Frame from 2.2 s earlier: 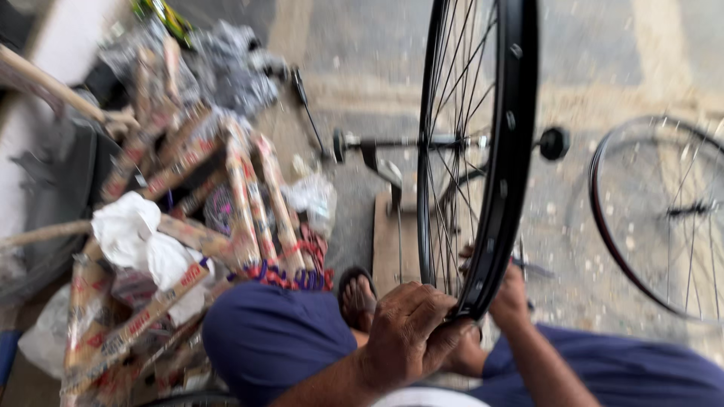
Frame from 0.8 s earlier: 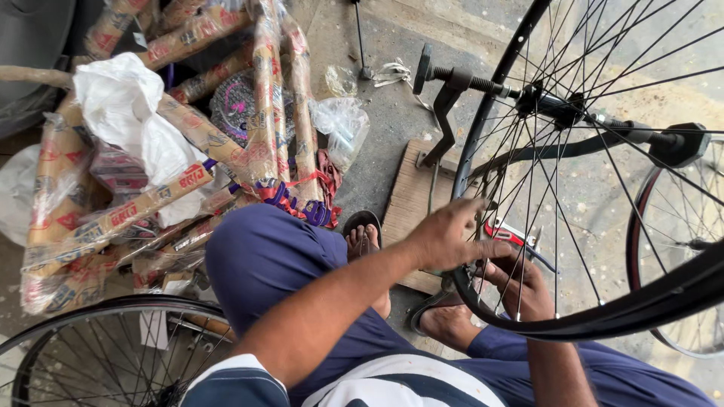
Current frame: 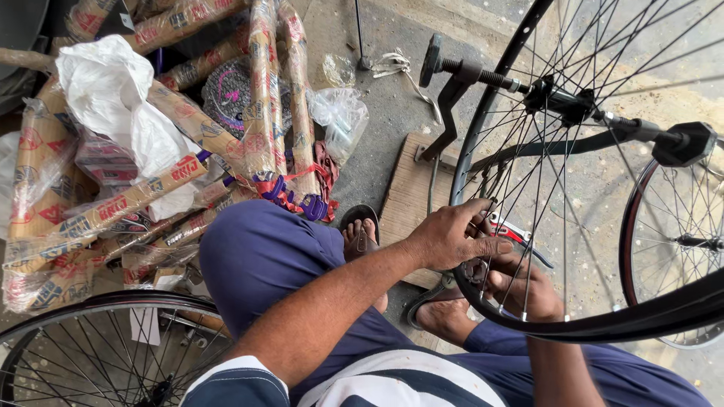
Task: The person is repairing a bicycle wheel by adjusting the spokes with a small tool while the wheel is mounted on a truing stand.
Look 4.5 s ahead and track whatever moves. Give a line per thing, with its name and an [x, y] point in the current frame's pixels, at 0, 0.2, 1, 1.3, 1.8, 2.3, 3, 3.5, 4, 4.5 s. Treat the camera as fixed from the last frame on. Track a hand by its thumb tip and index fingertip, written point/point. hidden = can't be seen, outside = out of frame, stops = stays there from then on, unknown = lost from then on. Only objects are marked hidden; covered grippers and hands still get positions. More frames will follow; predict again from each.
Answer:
small metal spoke wrench: [475, 269] [481, 267] [489, 255] [478, 257] [475, 253] [477, 263] [476, 252] [478, 253] [481, 249] [493, 273]
left hand: [506, 253]/[488, 206] [508, 250]/[490, 205] [499, 223]/[486, 193] [501, 237]/[481, 190] [499, 235]/[479, 189] [505, 241]/[483, 192] [500, 238]/[483, 197] [500, 238]/[484, 196] [503, 240]/[485, 200] [514, 249]/[500, 219]
right hand: [491, 274]/[476, 260] [485, 275]/[478, 257] [494, 255]/[492, 238] [485, 260]/[486, 239] [478, 254]/[472, 245] [491, 261]/[492, 261] [483, 254]/[482, 242] [483, 254]/[475, 246] [468, 242]/[475, 234] [491, 282]/[488, 259]

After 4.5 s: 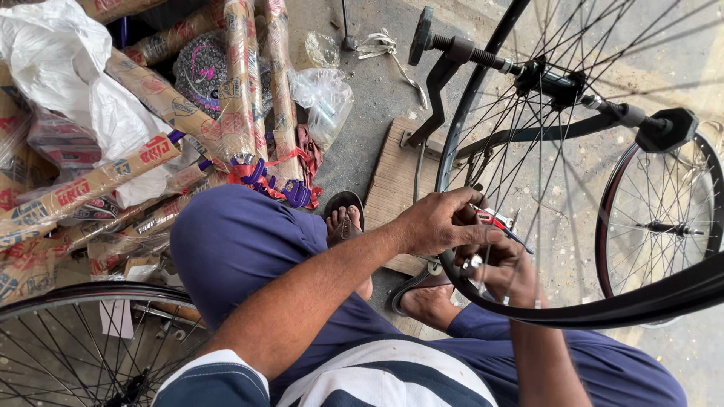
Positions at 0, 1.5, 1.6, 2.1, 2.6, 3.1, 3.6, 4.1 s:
small metal spoke wrench: [473, 262] hidden hidden [458, 243] [457, 241] [458, 239] [469, 241] [454, 240]
left hand: [495, 238]/[481, 209] [474, 261]/[460, 236] [478, 257]/[457, 226] [483, 226]/[461, 173] [481, 231]/[463, 179] [480, 230]/[463, 178] [480, 232]/[460, 181] [464, 215]/[462, 207]
right hand: [471, 271]/[468, 249] [483, 259]/[478, 244] [478, 250]/[471, 236] [468, 239]/[464, 229] [458, 244]/[461, 233] [450, 237]/[455, 240] [472, 247]/[475, 230] [460, 242]/[461, 225]

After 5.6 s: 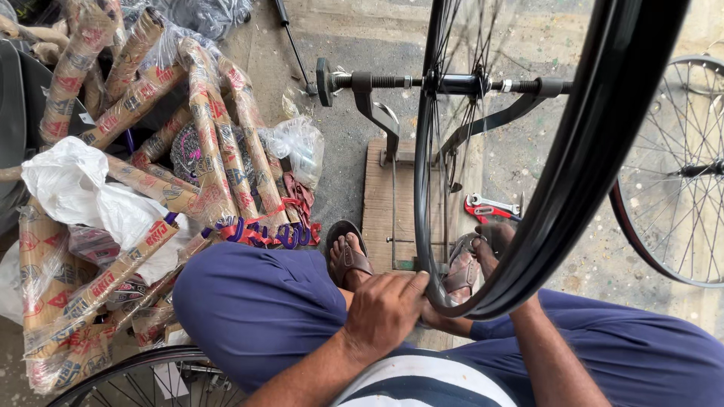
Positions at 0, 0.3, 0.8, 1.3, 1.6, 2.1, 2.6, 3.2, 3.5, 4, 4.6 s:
left hand: [425, 298]/[423, 272] [425, 303]/[426, 277] [429, 303]/[427, 278] [467, 199]/[448, 155] [484, 223]/[498, 140] [386, 219]/[376, 223] [389, 226]/[384, 237] [392, 234]/[389, 231] [390, 240]/[388, 230] [426, 295]/[421, 281] [428, 297]/[423, 274]

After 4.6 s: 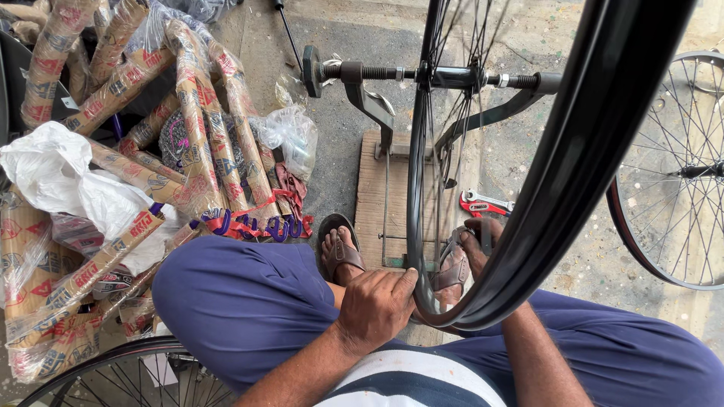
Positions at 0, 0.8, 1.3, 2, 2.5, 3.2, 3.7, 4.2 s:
black spoked bicycle wheel: [502, 99] [489, 92] [496, 76] [509, 77] [504, 85] stops
small metal spoke wrench: [465, 232] [444, 230] hidden hidden [432, 223] [425, 232] stops
left hand: [417, 292]/[413, 270] [420, 301]/[416, 280] [421, 304]/[417, 280] [427, 199]/[422, 158] [435, 199]/[426, 166] [439, 202]/[432, 173] stops
right hand: [464, 234]/[471, 224] [441, 236]/[445, 220] [418, 234]/[430, 223] [424, 242]/[419, 221] [430, 230]/[433, 216] [424, 239]/[426, 225] [421, 244]/[425, 231] [419, 239]/[438, 236]

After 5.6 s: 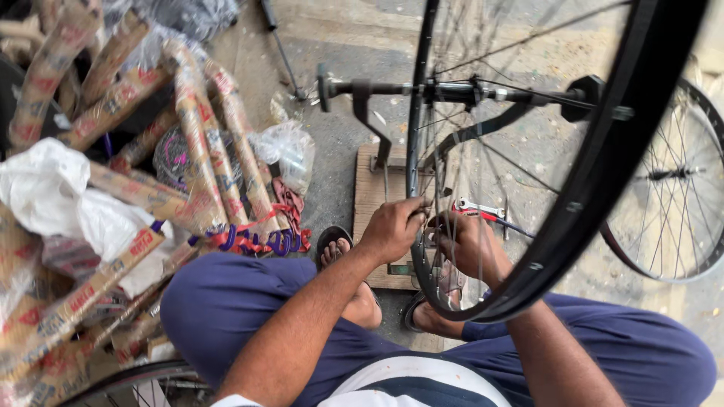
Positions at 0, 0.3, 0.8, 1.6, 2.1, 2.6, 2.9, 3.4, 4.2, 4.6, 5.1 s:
black spoked bicycle wheel: [498, 109] [478, 114] [483, 110] [491, 108] [493, 110] [492, 113] [493, 108] [474, 107] [478, 109] stops
small metal spoke wrench: [431, 232] [429, 234] [427, 238] [427, 233] [468, 241] [467, 242] [469, 242] [439, 237] [430, 237] stops
left hand: [424, 215]/[425, 201] [424, 220]/[424, 211] [429, 235]/[424, 226] [432, 221]/[426, 218] [425, 302]/[425, 280] [423, 296]/[424, 277] [432, 316]/[427, 290] [428, 304]/[428, 283] [428, 297]/[429, 282] stops
right hand: [435, 236]/[435, 226] [424, 239]/[429, 228] [425, 246]/[424, 235] [421, 233]/[423, 221] [471, 246]/[477, 230] [469, 245]/[475, 235] [470, 244]/[474, 234] [443, 243]/[442, 226] [420, 246]/[435, 235] [427, 250]/[425, 226] [418, 245]/[443, 236]

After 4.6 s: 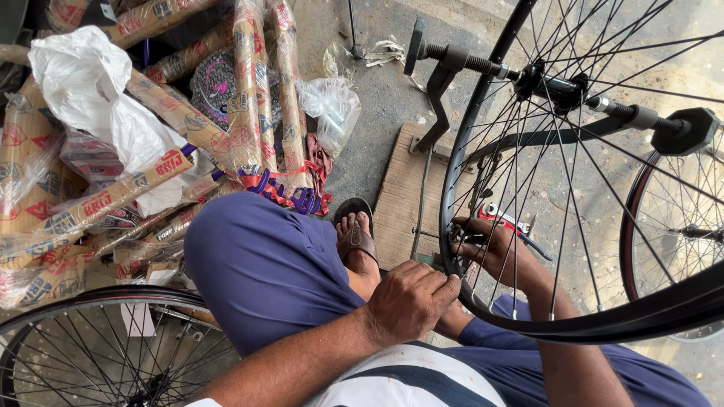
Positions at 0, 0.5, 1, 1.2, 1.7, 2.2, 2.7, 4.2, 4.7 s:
black spoked bicycle wheel: [568, 111] [568, 114] [569, 109] [568, 111] [554, 120] [562, 125] [569, 124] [551, 97] [505, 80]
left hand: [449, 293]/[455, 277] [448, 295]/[455, 279] [448, 290]/[454, 276] [442, 290]/[449, 275] [430, 280]/[436, 265] [433, 281]/[438, 266] [435, 287]/[442, 271] [429, 305]/[441, 283] [420, 286]/[419, 272]
right hand: [454, 248]/[455, 223] [444, 241]/[470, 238] [460, 237]/[458, 221] [469, 228]/[469, 217] [445, 238]/[446, 225] [432, 245]/[441, 231] [463, 239]/[461, 227] [438, 239]/[442, 236] [447, 232]/[448, 220]

